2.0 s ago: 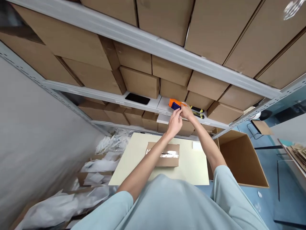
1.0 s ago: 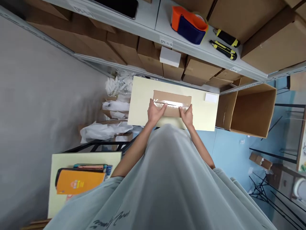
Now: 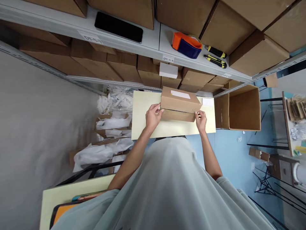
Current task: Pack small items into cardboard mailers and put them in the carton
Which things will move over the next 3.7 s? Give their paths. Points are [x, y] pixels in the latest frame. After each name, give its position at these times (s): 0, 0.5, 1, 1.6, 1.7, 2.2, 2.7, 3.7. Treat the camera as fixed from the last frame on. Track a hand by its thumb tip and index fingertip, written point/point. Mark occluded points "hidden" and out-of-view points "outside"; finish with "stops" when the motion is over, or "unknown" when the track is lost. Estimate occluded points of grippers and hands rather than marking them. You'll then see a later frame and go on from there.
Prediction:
brown cardboard mailer box: [180, 104] [172, 110] stops
orange and blue tape dispenser: [187, 45] [187, 45] [184, 42] [193, 103] [195, 114] [201, 117] [204, 125] [207, 126]
left hand: [162, 111]/[162, 104] [156, 123]/[155, 117] [189, 101]/[186, 92] [192, 125]/[190, 121] [195, 126]/[193, 123] [201, 127]/[200, 125] [206, 121]/[202, 119] [183, 130]/[182, 131]
right hand: [196, 112]/[194, 113] [192, 122]/[187, 120] [191, 53]/[189, 42] [194, 110]/[189, 105] [197, 121]/[191, 118] [203, 124]/[197, 123] [206, 133]/[201, 126] [209, 130]/[212, 127]

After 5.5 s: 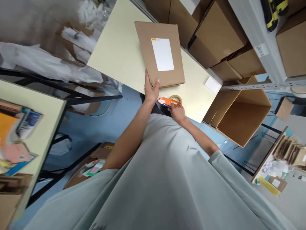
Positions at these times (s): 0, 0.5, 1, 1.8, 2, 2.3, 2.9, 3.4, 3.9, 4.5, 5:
brown cardboard mailer box: [160, 55] [163, 57] [165, 59] [157, 72] [154, 75] [152, 74] [150, 73] [145, 67] [147, 68] [154, 70] [167, 73]
orange and blue tape dispenser: [170, 102] [199, 108] [196, 81] [159, 98] [159, 102] [184, 107] [180, 88] [155, 98] [181, 103] [182, 92] [206, 53]
right hand: [169, 109]/[172, 106] [196, 112]/[199, 110] [194, 88]/[196, 85] [162, 105]/[157, 99] [164, 109]/[160, 103] [184, 112]/[183, 108] [183, 92]/[179, 92] [157, 103]/[152, 101] [183, 108]/[179, 104] [179, 94]/[181, 93] [201, 66]/[203, 59]

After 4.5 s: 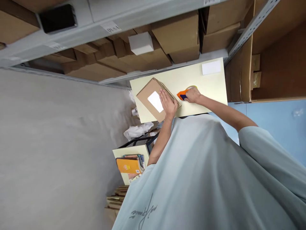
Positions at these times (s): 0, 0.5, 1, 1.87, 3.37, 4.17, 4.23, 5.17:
brown cardboard mailer box: [156, 100] [148, 105] [148, 105] [157, 96] [156, 93] [166, 95] [165, 95] [169, 89]
orange and blue tape dispenser: [186, 94] [167, 60] outside hidden outside stops
left hand: [175, 101]/[165, 89] [168, 81]/[165, 67] [144, 46]/[128, 7] [173, 103]/[170, 98] [147, 92]/[152, 96] unknown
right hand: [186, 97]/[188, 95] [173, 71]/[173, 61] outside [179, 105]/[179, 105] [183, 89]/[185, 84] [185, 89]/[189, 87] [185, 90]/[187, 89] [185, 102]/[189, 94]

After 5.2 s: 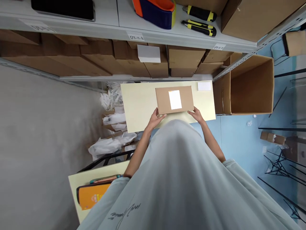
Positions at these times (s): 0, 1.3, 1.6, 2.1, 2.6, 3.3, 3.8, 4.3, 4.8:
white shipping label: [204, 86] [202, 85] [201, 86] [202, 85] [202, 84] [192, 85] [190, 87] [200, 85] [191, 105]
left hand: [165, 114]/[163, 107] [197, 90]/[197, 90] [197, 91]/[196, 90] [196, 87]/[198, 88] [197, 88]/[195, 88] [194, 77]/[191, 83] unknown

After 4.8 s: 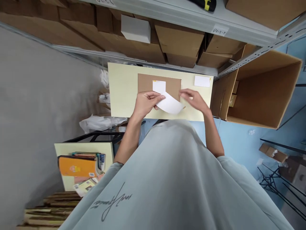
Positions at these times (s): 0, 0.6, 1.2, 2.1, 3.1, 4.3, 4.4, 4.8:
white shipping label: [171, 104] [156, 96] [151, 97] [158, 97] [132, 99] [157, 99] [157, 98] [153, 96]
left hand: [165, 95]/[160, 97] [134, 113]/[140, 113] [132, 118]/[136, 116] [163, 109]/[162, 110] [60, 75]/[60, 79] [150, 99]/[150, 99] [152, 97]/[151, 99] [149, 98]/[149, 100]
right hand: [178, 95]/[178, 95] [151, 94]/[159, 97] [144, 96]/[156, 95] [162, 106]/[164, 110] [139, 109]/[141, 109] [163, 92]/[166, 100] [163, 90]/[167, 99] [168, 96]/[169, 97]

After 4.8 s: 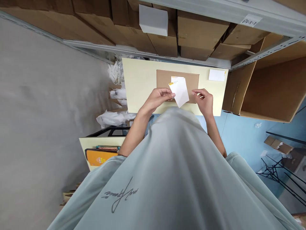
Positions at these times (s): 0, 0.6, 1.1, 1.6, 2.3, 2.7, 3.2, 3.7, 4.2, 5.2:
white shipping label: [179, 92] [178, 96] [178, 86] [178, 84] [177, 86] stops
left hand: [178, 95]/[173, 96] [175, 96]/[170, 97] [171, 83]/[170, 84] [172, 81]/[171, 81] [172, 86]/[170, 85] [172, 86]/[170, 85] [173, 87]/[171, 86] [173, 87]/[170, 87] [175, 94]/[172, 87] [171, 77]/[168, 72]
right hand: [191, 92]/[191, 92] [183, 95]/[186, 97] [181, 85]/[185, 88] [181, 83]/[184, 86] [180, 86]/[184, 89] [181, 88]/[184, 90] [179, 89]/[184, 91] [180, 88]/[183, 91] [182, 89]/[183, 89] [185, 76]/[186, 82]

